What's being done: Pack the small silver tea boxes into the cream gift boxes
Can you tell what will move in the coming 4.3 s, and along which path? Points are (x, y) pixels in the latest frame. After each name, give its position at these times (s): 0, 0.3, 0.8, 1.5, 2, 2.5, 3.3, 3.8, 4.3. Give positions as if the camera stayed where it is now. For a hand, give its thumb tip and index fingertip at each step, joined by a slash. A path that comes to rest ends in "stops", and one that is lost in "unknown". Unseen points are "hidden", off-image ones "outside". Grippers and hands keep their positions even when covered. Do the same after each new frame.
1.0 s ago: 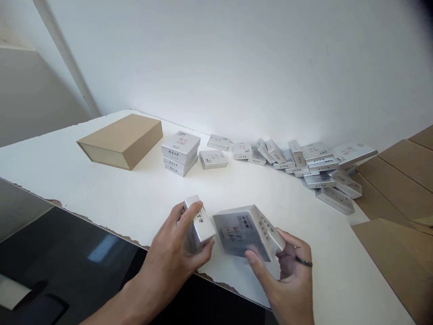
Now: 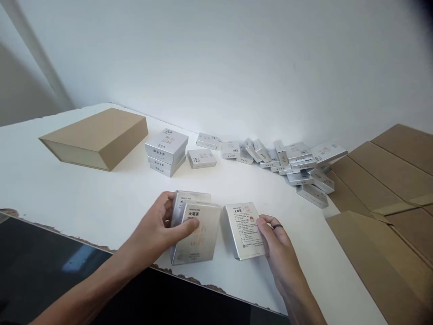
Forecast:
small silver tea box: (188, 200) (189, 196) (192, 201) (196, 203) (202, 205) (196, 205) stops
small silver tea box: (199, 234) (201, 221) (195, 221) (200, 223) stops
small silver tea box: (245, 230) (255, 229) (218, 233) (232, 217) (212, 261) (212, 258) (269, 286) (268, 280) (243, 259)
left hand: (204, 212)/(190, 200) (202, 213)/(180, 190) (211, 246)/(181, 198) (197, 233)/(180, 194) (199, 236)/(183, 203) (191, 296)/(155, 204) (243, 303)/(250, 290) (231, 307)/(236, 294) (201, 258)/(174, 215)
right hand: (256, 214)/(253, 218) (272, 224)/(278, 218) (220, 260)/(224, 246) (232, 203)/(236, 199) (218, 238)/(231, 227) (223, 234)/(232, 226) (289, 280)/(270, 248) (291, 272)/(278, 245) unknown

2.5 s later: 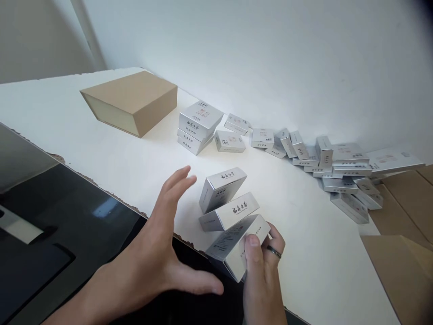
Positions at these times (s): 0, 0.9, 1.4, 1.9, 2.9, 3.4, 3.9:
small silver tea box: (223, 187) (223, 187) (223, 187) (223, 187) (214, 175) (208, 177) (221, 174)
small silver tea box: (230, 212) (230, 212) (230, 212) (230, 212) (222, 192) (215, 195) (225, 192)
small silver tea box: (237, 246) (302, 294) (301, 287) (275, 259) (231, 211) (223, 214) (225, 216)
small silver tea box: (230, 141) (230, 141) (230, 141) (230, 141) (230, 141) (239, 162) (246, 228)
left hand: (221, 282)/(191, 179) (275, 304)/(289, 296) (255, 300)/(270, 294) (231, 246)/(209, 195) (217, 222)/(218, 185) (205, 226)/(208, 185) (236, 281)/(221, 182)
right hand: (257, 227)/(260, 219) (332, 296)/(300, 253) (336, 289)/(312, 252) unknown

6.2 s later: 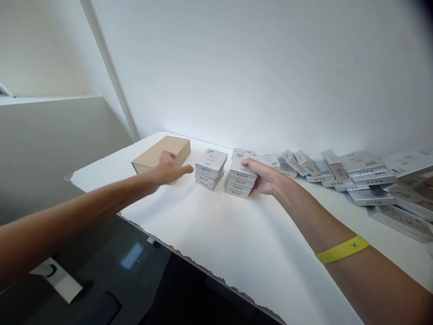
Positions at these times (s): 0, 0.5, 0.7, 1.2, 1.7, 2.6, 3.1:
stack of small silver tea boxes: (210, 169) (211, 170) (211, 171) (202, 181) (185, 197) (270, 244) (273, 251)
right hand: (239, 162)/(241, 168) (224, 183)/(239, 171) (205, 215)/(218, 203) (212, 182)/(214, 189) (180, 206)/(206, 185) (285, 311)/(311, 221) (296, 296)/(295, 204)

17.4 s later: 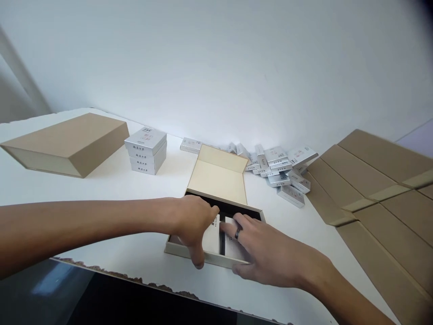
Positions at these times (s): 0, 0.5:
right hand: (235, 273)/(223, 237) (239, 275)/(234, 254)

